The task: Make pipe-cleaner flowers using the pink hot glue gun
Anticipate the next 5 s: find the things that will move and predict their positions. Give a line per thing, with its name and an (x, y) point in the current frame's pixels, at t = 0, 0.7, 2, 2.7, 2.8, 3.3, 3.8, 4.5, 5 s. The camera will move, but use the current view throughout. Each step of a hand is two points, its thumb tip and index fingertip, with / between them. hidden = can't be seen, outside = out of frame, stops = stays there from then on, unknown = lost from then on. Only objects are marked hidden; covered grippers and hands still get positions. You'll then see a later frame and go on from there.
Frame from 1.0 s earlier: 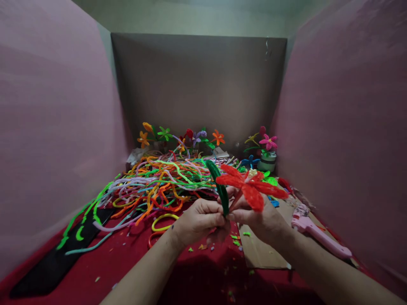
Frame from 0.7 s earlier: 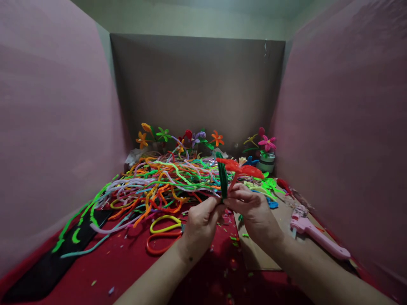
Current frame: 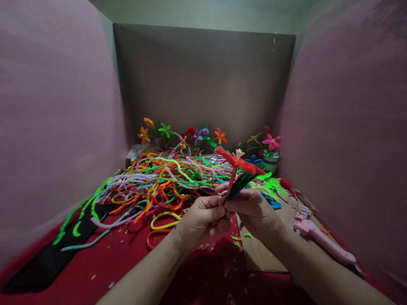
red pipe-cleaner flower with green leaf: (235, 173) (243, 176) (242, 178) (236, 171) (238, 172) (241, 175) (243, 174) (243, 176) (243, 172)
left hand: (229, 209)/(229, 215) (226, 211)/(225, 222) (223, 201)/(227, 207) (227, 202)/(227, 214) (230, 203)/(229, 214) (228, 213)/(229, 226) (228, 201)/(229, 212) (230, 204)/(229, 218) (231, 204)/(230, 211)
right hand: (226, 206)/(225, 197) (230, 208)/(225, 199) (226, 199)/(223, 195) (228, 202)/(228, 199) (229, 200)/(232, 196) (228, 207)/(226, 200) (228, 200)/(228, 207) (228, 203)/(230, 201) (229, 200)/(227, 197)

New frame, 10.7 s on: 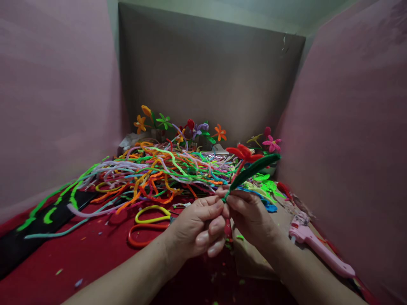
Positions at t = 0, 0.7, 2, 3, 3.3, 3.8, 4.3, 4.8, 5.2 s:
red pipe-cleaner flower with green leaf: (244, 165) (241, 161) (212, 172) (207, 169) (206, 168) (210, 170) (207, 167) (208, 169) (209, 172)
small white tape roll: hidden hidden hidden hidden hidden (223, 221) (223, 222) (219, 229) (219, 226)
left hand: (226, 202)/(228, 213) (221, 200)/(225, 214) (221, 202)/(222, 205) (220, 195)/(220, 200) (222, 196)/(214, 203) (219, 194)/(218, 202) (220, 196)/(219, 202) (217, 194)/(214, 205) (219, 197)/(215, 203)
right hand: (227, 199)/(225, 196) (224, 201)/(220, 196) (220, 218)/(224, 231) (216, 210)/(207, 221) (214, 206)/(207, 219) (215, 209)/(206, 223) (214, 207)/(205, 222) (214, 212)/(200, 229) (212, 211)/(203, 225)

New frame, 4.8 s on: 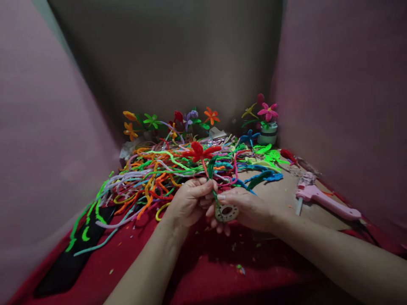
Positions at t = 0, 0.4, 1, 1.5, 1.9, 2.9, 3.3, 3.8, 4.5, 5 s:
red pipe-cleaner flower with green leaf: (203, 161) (205, 163) (198, 166) (207, 171) (206, 173) (208, 173) (208, 172) (205, 174) (200, 190) (200, 190)
scissors with red and yellow handles: (162, 213) (162, 213) (162, 213) (162, 213) (182, 215) (213, 265) (217, 259) (224, 259) (195, 257) (179, 218)
small white tape roll: (226, 212) (226, 209) (231, 208) hidden hidden hidden hidden (239, 210) (241, 207) (242, 208)
left hand: (217, 183)/(217, 192) (220, 184)/(218, 190) (216, 185)/(216, 193) (224, 193)/(215, 201) (190, 201)/(185, 207) (223, 298)/outside (229, 286)/(239, 296) (237, 282)/(245, 285) (207, 263)/(205, 270) (186, 220)/(182, 223)
right hand: (218, 199)/(210, 216) (217, 197)/(212, 211) (221, 201)/(219, 216) (226, 207)/(228, 215) (226, 202)/(230, 208) (228, 202)/(230, 208) (226, 202)/(230, 209) (230, 205)/(231, 211) (233, 203)/(233, 208) (233, 201)/(233, 207)

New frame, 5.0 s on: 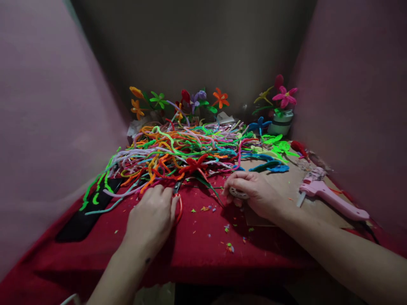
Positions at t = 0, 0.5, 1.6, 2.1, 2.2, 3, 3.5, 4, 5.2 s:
red pipe-cleaner flower with green leaf: (198, 172) (198, 172) (200, 171) (202, 169) (202, 169) (219, 144) (213, 135) (205, 140) (230, 134)
scissors with red and yellow handles: (176, 195) (160, 200) stops
small white tape roll: (239, 193) hidden hidden (257, 198) (259, 197) hidden hidden hidden hidden
left hand: (182, 198)/(179, 200) (227, 188)/(227, 192) (207, 181)/(202, 190) (218, 186)/(216, 190) (220, 184)/(217, 192) (234, 185)/(232, 190) (228, 167)/(223, 178) (211, 165)/(211, 154) (194, 160)/(200, 158)
right hand: (230, 186)/(229, 192) (229, 185)/(233, 197) (241, 192)/(244, 192) (243, 194)/(244, 191) (242, 193)/(240, 192) (240, 205)/(237, 214) (228, 175)/(228, 184) (220, 173)/(224, 182) (232, 164)/(232, 170)

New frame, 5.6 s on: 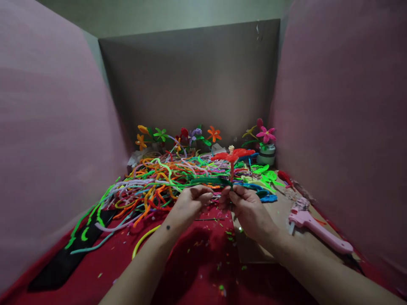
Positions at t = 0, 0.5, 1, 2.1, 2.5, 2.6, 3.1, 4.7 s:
red pipe-cleaner flower with green leaf: (231, 165) (229, 176) (231, 190) (221, 188) (214, 181) (214, 179) (216, 170) (259, 162)
left hand: (215, 195)/(217, 196) (230, 191)/(233, 194) (216, 199)/(221, 200) (220, 202)/(218, 203) (215, 199)/(216, 203) (215, 198)/(217, 202) (224, 192)/(223, 190) (236, 208)/(234, 215)
right hand: (227, 191)/(225, 195) (226, 196)/(222, 198) (262, 163)/(249, 159) (258, 188)/(244, 158) (263, 169)/(250, 163) (257, 172)/(248, 171) (221, 211)/(226, 220) (265, 177)/(268, 176)

